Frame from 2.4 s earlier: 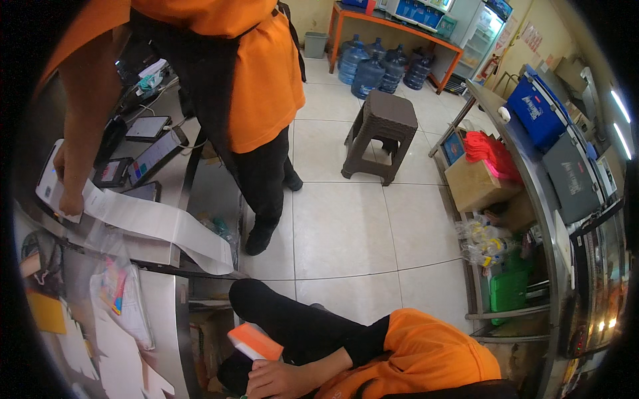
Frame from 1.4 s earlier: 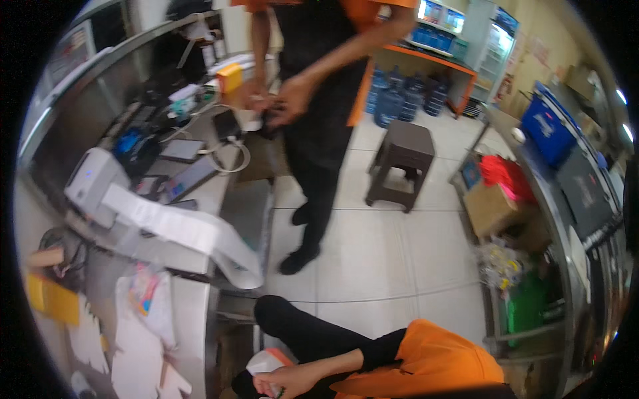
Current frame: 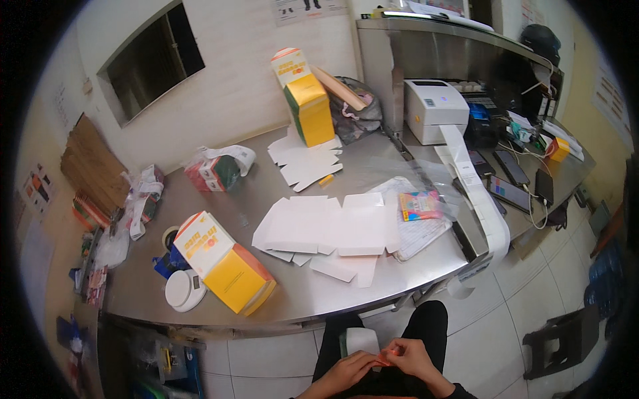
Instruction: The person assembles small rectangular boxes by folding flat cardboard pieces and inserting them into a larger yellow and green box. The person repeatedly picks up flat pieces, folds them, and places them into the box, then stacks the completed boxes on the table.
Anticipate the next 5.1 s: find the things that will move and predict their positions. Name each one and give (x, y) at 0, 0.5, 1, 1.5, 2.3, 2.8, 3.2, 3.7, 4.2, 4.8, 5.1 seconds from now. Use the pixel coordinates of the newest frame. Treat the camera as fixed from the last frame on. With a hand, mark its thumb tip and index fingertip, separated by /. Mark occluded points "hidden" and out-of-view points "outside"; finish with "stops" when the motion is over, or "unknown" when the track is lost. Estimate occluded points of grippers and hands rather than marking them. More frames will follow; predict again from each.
yellow and green folding carton: (362, 347) (353, 342) (367, 341) (364, 342) (371, 355) (360, 361) (357, 333) (281, 325) (239, 266) (249, 272) (246, 273)
left hand: (374, 367)/(378, 361) (377, 363)/(381, 354) (379, 373)/(389, 361) (376, 368)/(384, 359) (345, 335)/(351, 331) (346, 343)/(346, 324) (346, 354)/(333, 332) (279, 340)/(246, 309) (229, 263)/(219, 264) (235, 265)/(223, 247) (246, 266)/(234, 254)
right hand: (384, 352)/(387, 351) (386, 355)/(381, 352) (391, 365)/(388, 366) (388, 361)/(384, 349) (384, 342)/(388, 327) (372, 335)/(367, 327) (371, 334)/(371, 325) (289, 301)/(279, 287) (228, 250)/(241, 236) (234, 258)/(235, 254) (288, 242)/(285, 227)

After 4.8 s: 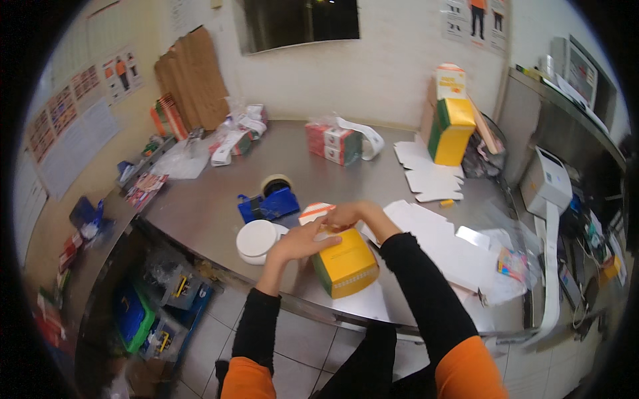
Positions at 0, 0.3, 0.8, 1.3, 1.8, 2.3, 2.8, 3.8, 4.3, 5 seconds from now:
yellow and green folding carton: (339, 254) (341, 255) (339, 241) stops
yellow and green folding carton: (439, 245) (434, 246) (464, 246) (470, 365) (453, 373) outside (432, 394) (441, 375) (425, 380) (421, 380)
left hand: (340, 243)/(326, 219) (350, 249)/(334, 230) (375, 256)/(357, 211) (442, 367)/(433, 366) outside/(407, 395) (395, 391)/(387, 390) (405, 376)/(398, 382) (424, 369)/(413, 339) (414, 379)/(413, 376) (414, 382)/(424, 377)
right hand: (330, 234)/(329, 230) (395, 244)/(394, 228) (488, 261)/(489, 253) (456, 393)/(458, 388) outside/(430, 398) (400, 398)/(401, 396) (418, 395)/(421, 389) (442, 371)/(431, 366) (421, 364)/(421, 363) (421, 378)/(416, 375)

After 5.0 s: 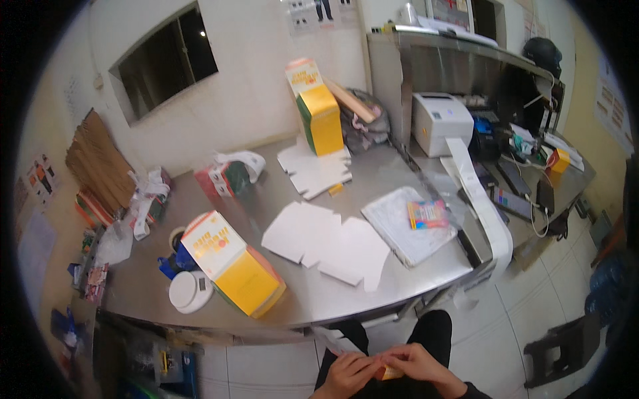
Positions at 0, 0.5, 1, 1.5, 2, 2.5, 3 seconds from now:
yellow and green folding carton: (374, 363) (389, 355) (343, 341) (365, 356) (400, 362) (404, 352) (397, 340)
left hand: (374, 367)/(378, 360) (374, 358)/(383, 347) (289, 336)/(304, 330) (345, 362)/(342, 344) (381, 371)/(382, 361) (381, 365)/(386, 357) (367, 384)/(363, 364)
right hand: (383, 359)/(377, 358) (390, 351)/(382, 350) (384, 355)/(395, 336) (374, 370)/(384, 362) (396, 357)/(395, 353) (391, 361)/(388, 359) (419, 375)/(425, 348)

